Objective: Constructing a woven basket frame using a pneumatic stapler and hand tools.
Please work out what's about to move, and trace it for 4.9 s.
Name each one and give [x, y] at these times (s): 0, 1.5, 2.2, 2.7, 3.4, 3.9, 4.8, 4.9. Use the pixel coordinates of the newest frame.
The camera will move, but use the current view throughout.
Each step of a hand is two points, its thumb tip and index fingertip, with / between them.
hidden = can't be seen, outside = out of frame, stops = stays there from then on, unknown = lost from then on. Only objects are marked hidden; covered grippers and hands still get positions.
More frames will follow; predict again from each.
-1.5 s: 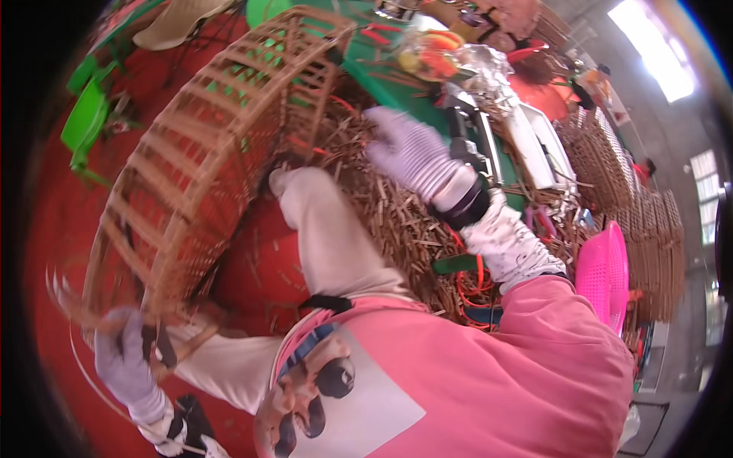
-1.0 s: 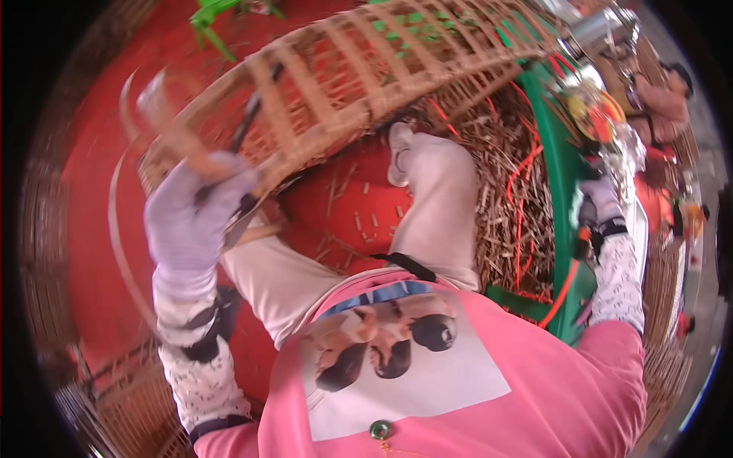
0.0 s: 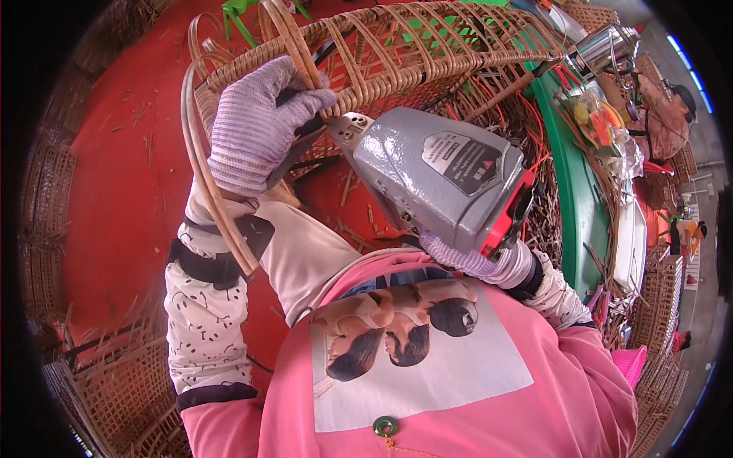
woven rattan basket frame: [378, 63] [397, 69] [394, 56] [393, 65] [398, 54] [381, 47] [388, 61] [387, 56]
grey pneumatic stapler: [435, 181] [602, 185] [597, 179] [607, 186] stops
left hand: [326, 94]/[323, 86] [323, 153]/[310, 120] [329, 143]/[298, 134] [315, 150]/[299, 110] [284, 152]/[299, 125] [295, 157]/[294, 126] [290, 126]/[303, 86] [286, 130]/[300, 91]
right hand: [426, 249]/[415, 220] [567, 208]/[573, 185] [585, 186]/[604, 184] [557, 172]/[564, 160] [342, 126]/[339, 99] [337, 135]/[339, 94] [316, 149]/[318, 168] [316, 145]/[314, 166]

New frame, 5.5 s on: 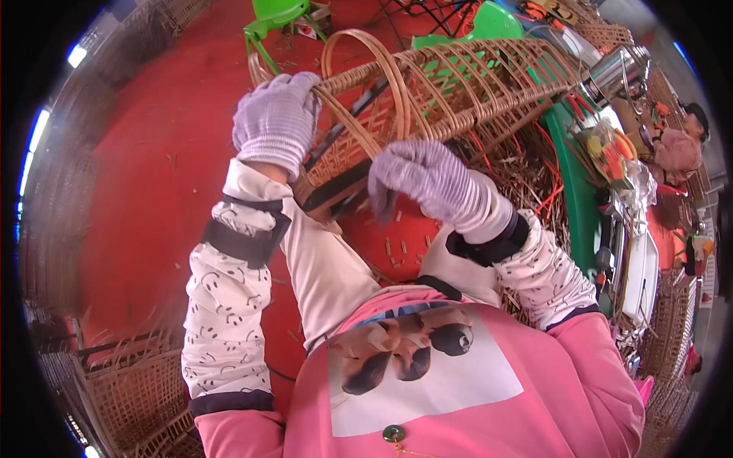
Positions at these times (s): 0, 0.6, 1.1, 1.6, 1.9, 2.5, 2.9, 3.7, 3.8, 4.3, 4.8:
woven rattan basket frame: [429, 101] [439, 110] [436, 114] [435, 116] [437, 121] [432, 116] [442, 93] [437, 111] [435, 109] [431, 114] [438, 111]
left hand: [310, 95]/[307, 83] [314, 120]/[319, 92] [330, 155]/[333, 142] [398, 256]/[390, 247] [411, 322]/[403, 303] [348, 188]/[343, 182] [346, 175]/[343, 168] [377, 254]/[384, 242] [372, 257]/[382, 243] [314, 222]/[328, 205] [332, 198]/[334, 182]
right hand: [374, 166]/[375, 194] [402, 193]/[391, 217] [381, 246]/[365, 236] [384, 220]/[384, 196] [382, 254]/[370, 231] [400, 203]/[390, 187] [347, 171]/[369, 171] [382, 202]/[362, 181] [382, 207]/[362, 185] [363, 204]/[363, 169] [358, 203]/[361, 174]

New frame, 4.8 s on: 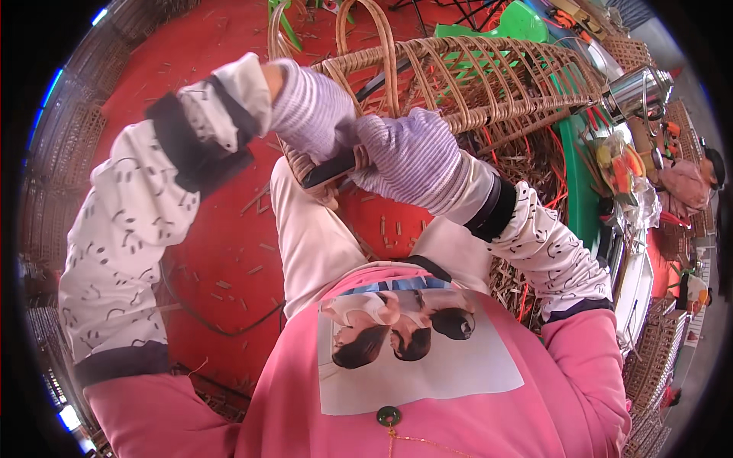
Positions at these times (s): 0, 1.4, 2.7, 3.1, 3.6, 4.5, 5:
woven rattan basket frame: [447, 86] [450, 86] [439, 80] [453, 77] [452, 80] [466, 101] [425, 100]
left hand: [331, 155]/[336, 143] [323, 147]/[321, 138] [338, 181]/[348, 164] [346, 182]/[348, 165] [339, 170]/[335, 150] [310, 192]/[314, 169] [329, 192]/[322, 166]
right hand: [356, 164]/[363, 134] [353, 162]/[364, 150] [377, 161]/[367, 121] [363, 132]/[367, 105] [362, 135]/[364, 116] [600, 209]/[620, 204] [612, 245]/[618, 242]

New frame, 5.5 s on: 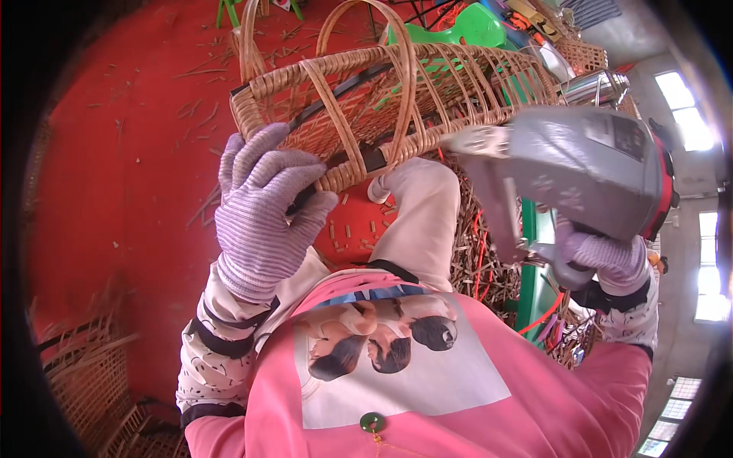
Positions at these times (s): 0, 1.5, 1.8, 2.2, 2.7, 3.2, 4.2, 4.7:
woven rattan basket frame: [395, 105] [339, 96] [448, 89] [448, 94] [455, 103] [421, 90] [414, 87] [407, 92]
grey pneumatic stapler: [573, 177] [413, 164] [582, 210] [558, 233] [559, 226] stops
pink-handled scissors: hidden hidden hidden hidden [543, 323] [556, 327] [366, 178] [436, 177]
left hand: [322, 199]/[317, 174] [328, 211]/[319, 180] [334, 193]/[318, 171] [285, 184]/[273, 178] [291, 154]/[281, 152] [263, 157]/[260, 154] [328, 165]/[318, 167] [238, 112]/[245, 100]
right hand: [561, 224]/[560, 212] [484, 249]/[447, 219] [553, 247]/[551, 226] [541, 243]/[554, 237] [559, 306]/[564, 313] [562, 305]/[569, 304] [393, 172]/[382, 139] [437, 173]/[443, 136]

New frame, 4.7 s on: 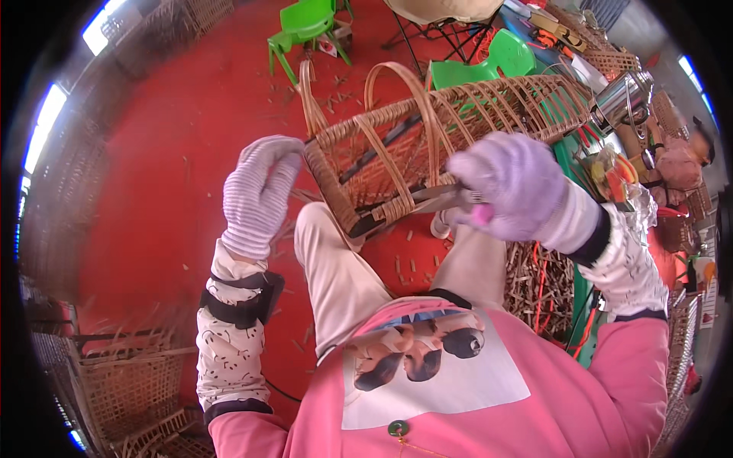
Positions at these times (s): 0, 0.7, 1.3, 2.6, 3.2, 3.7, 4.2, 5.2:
woven rattan basket frame: [435, 135] [439, 137] [459, 142] [447, 147] [449, 150] [457, 149] [454, 149] [462, 141]
pink-handled scissors: [458, 203] [608, 315] hidden [606, 317] stops
left hand: [302, 162]/[307, 152] [305, 127]/[322, 110] [335, 150]/[346, 138] [354, 196]/[349, 190] [375, 288]/[380, 279] [360, 267]/[364, 254] [385, 285]/[389, 276] [349, 211]/[339, 201]
right hand: [470, 202]/[468, 169] [608, 293]/[622, 285] [438, 176]/[399, 246] [383, 269]/[390, 255] [392, 249]/[394, 224] [373, 234]/[372, 201] [377, 235]/[359, 202] [370, 218]/[371, 199]

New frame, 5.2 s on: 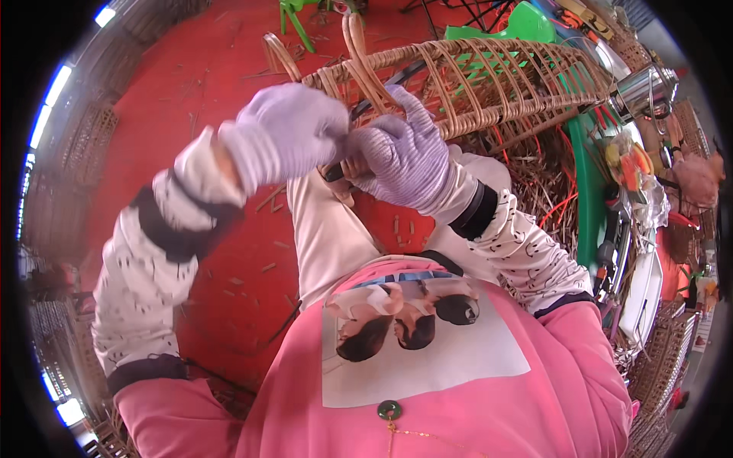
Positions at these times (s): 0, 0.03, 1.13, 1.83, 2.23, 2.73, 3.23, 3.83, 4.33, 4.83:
woven rattan basket frame: [458, 89] [461, 92] [464, 101] [419, 104] [409, 98] [360, 107] [345, 107] [376, 106] [452, 105] [470, 101]
grey pneumatic stapler: [613, 229] [613, 229] [613, 229] [612, 220] [651, 181] [516, 128] [487, 117] [540, 133] [608, 228] [602, 222]
pink-handled scissors: [604, 312] [604, 312] [604, 312] [604, 312] [604, 312] [604, 312] hidden hidden hidden [608, 297]
left hand: [332, 153]/[323, 144] [334, 156]/[326, 145] [309, 172]/[305, 164] [338, 201]/[345, 188] [352, 192]/[354, 179] [353, 206]/[358, 195] [353, 204]/[359, 193] [365, 184]/[331, 143] [323, 160]/[313, 156] [308, 149]/[303, 141]
right hand: [355, 163]/[355, 141] [355, 166]/[356, 142] [581, 215]/[595, 205] [604, 227]/[616, 214] [646, 213]/[644, 203] [513, 208]/[487, 147] [491, 211]/[486, 171] [547, 235]/[549, 223] [600, 241]/[608, 239] [613, 285]/[613, 293]

